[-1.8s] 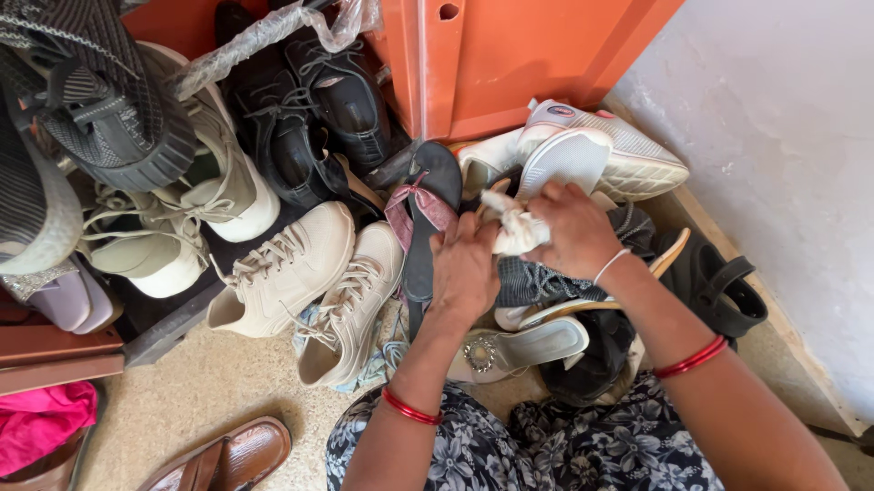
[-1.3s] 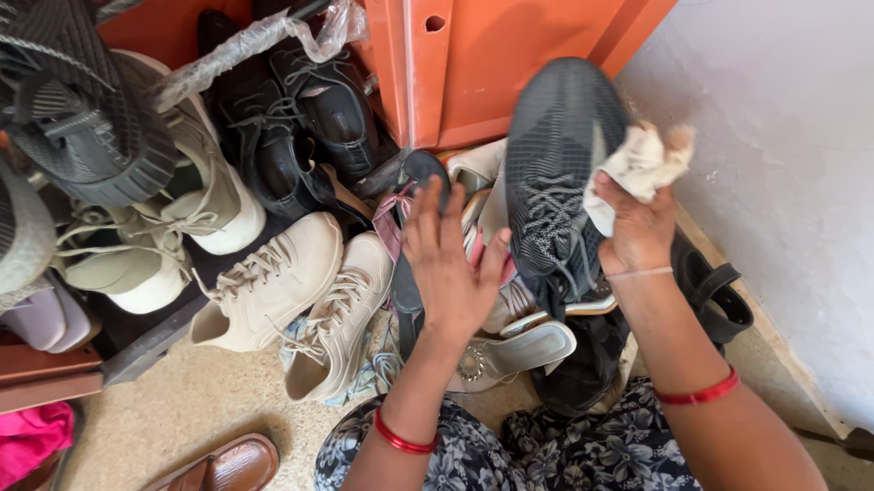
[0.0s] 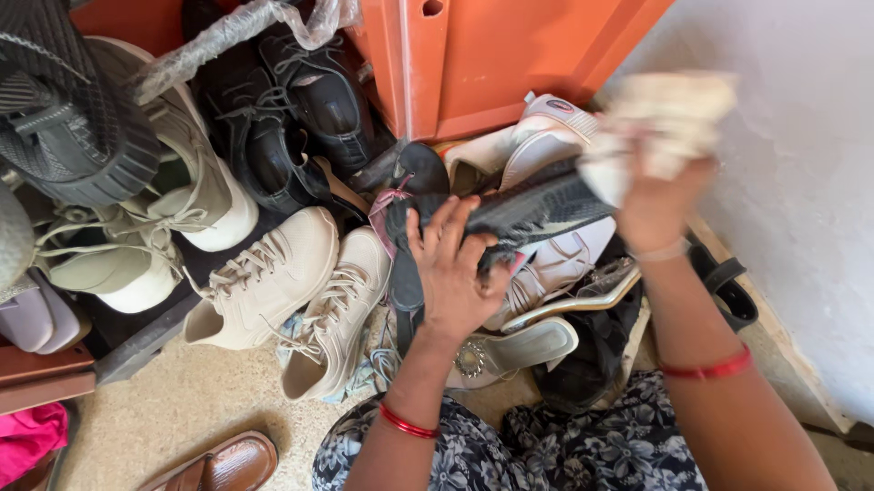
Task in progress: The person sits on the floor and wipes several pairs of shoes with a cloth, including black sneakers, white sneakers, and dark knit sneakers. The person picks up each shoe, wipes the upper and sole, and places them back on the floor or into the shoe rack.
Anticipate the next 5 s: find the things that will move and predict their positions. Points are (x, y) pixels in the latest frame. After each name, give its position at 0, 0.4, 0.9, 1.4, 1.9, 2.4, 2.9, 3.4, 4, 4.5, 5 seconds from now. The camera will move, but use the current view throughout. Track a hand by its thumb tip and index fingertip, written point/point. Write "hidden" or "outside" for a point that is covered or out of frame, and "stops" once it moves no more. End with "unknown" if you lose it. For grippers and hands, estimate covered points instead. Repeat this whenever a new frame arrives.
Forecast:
dark gray knit sneaker: (516, 215) (487, 223) (510, 208) (557, 204) (572, 184) (543, 197) (563, 188) (531, 210) (523, 213) (568, 196) (551, 201)
stained white cloth: (655, 125) (576, 187) (606, 108) (549, 177) (491, 185) (669, 100) (602, 129) (532, 159) (500, 180) (473, 199) (658, 129)
left hand: (497, 259)/(485, 247) (455, 229)/(380, 173) (472, 235)/(433, 193) (491, 256)/(471, 211) (488, 241)/(462, 216) (481, 237)/(457, 212) (474, 240)/(451, 214) (479, 236)/(453, 217) (484, 242)/(459, 217) (467, 244)/(457, 214) (477, 237)/(462, 197)
right hand: (627, 131)/(630, 117) (561, 196)/(576, 178) (586, 171)/(621, 117) (555, 203)/(549, 167) (480, 213)/(486, 202) (680, 105)/(689, 106) (462, 190)/(480, 196) (517, 189)/(532, 183) (536, 164)/(544, 169) (458, 223)/(468, 219) (670, 106)/(673, 115)

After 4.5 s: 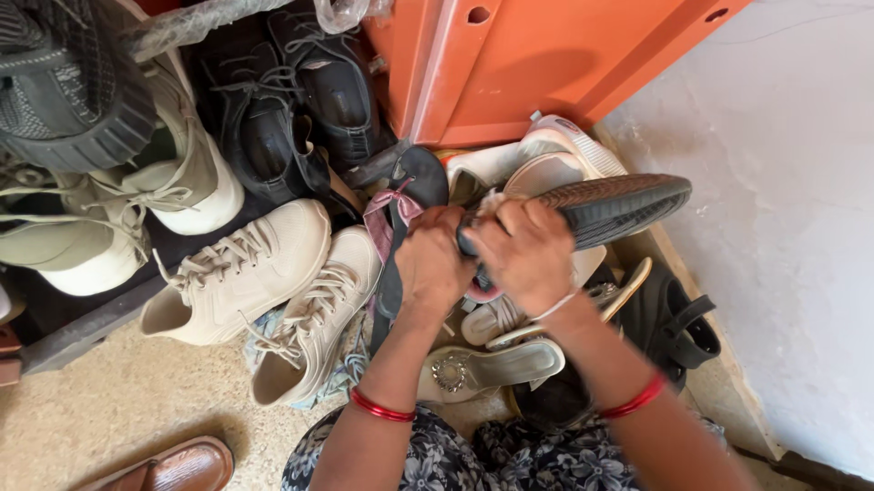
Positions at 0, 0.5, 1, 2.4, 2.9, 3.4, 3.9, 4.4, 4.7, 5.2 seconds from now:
dark gray knit sneaker: (576, 214) (560, 217) (558, 216) (530, 167) (538, 213) (529, 222) (523, 217) (517, 210) stops
stained white cloth: (489, 207) (674, 160) (679, 145) (546, 210) (646, 191) (609, 201) (563, 182) (577, 173) (591, 177) (575, 192)
left hand: (469, 251)/(461, 219) (480, 245)/(471, 203) (486, 244)/(464, 200) (459, 218)/(461, 175) (492, 224)/(489, 181) (532, 276)/(513, 195) (519, 255)/(516, 212) (515, 249)/(512, 210) (513, 247)/(512, 209) (516, 239)/(504, 205)
right hand: (469, 230)/(482, 228) (690, 139)/(689, 148) (682, 133)/(690, 122) (542, 229)/(554, 195) (642, 207)/(646, 188) (599, 215)/(610, 186) (567, 203)/(565, 164) (597, 192)/(574, 169) (594, 190)/(592, 154) (588, 215)/(570, 201)

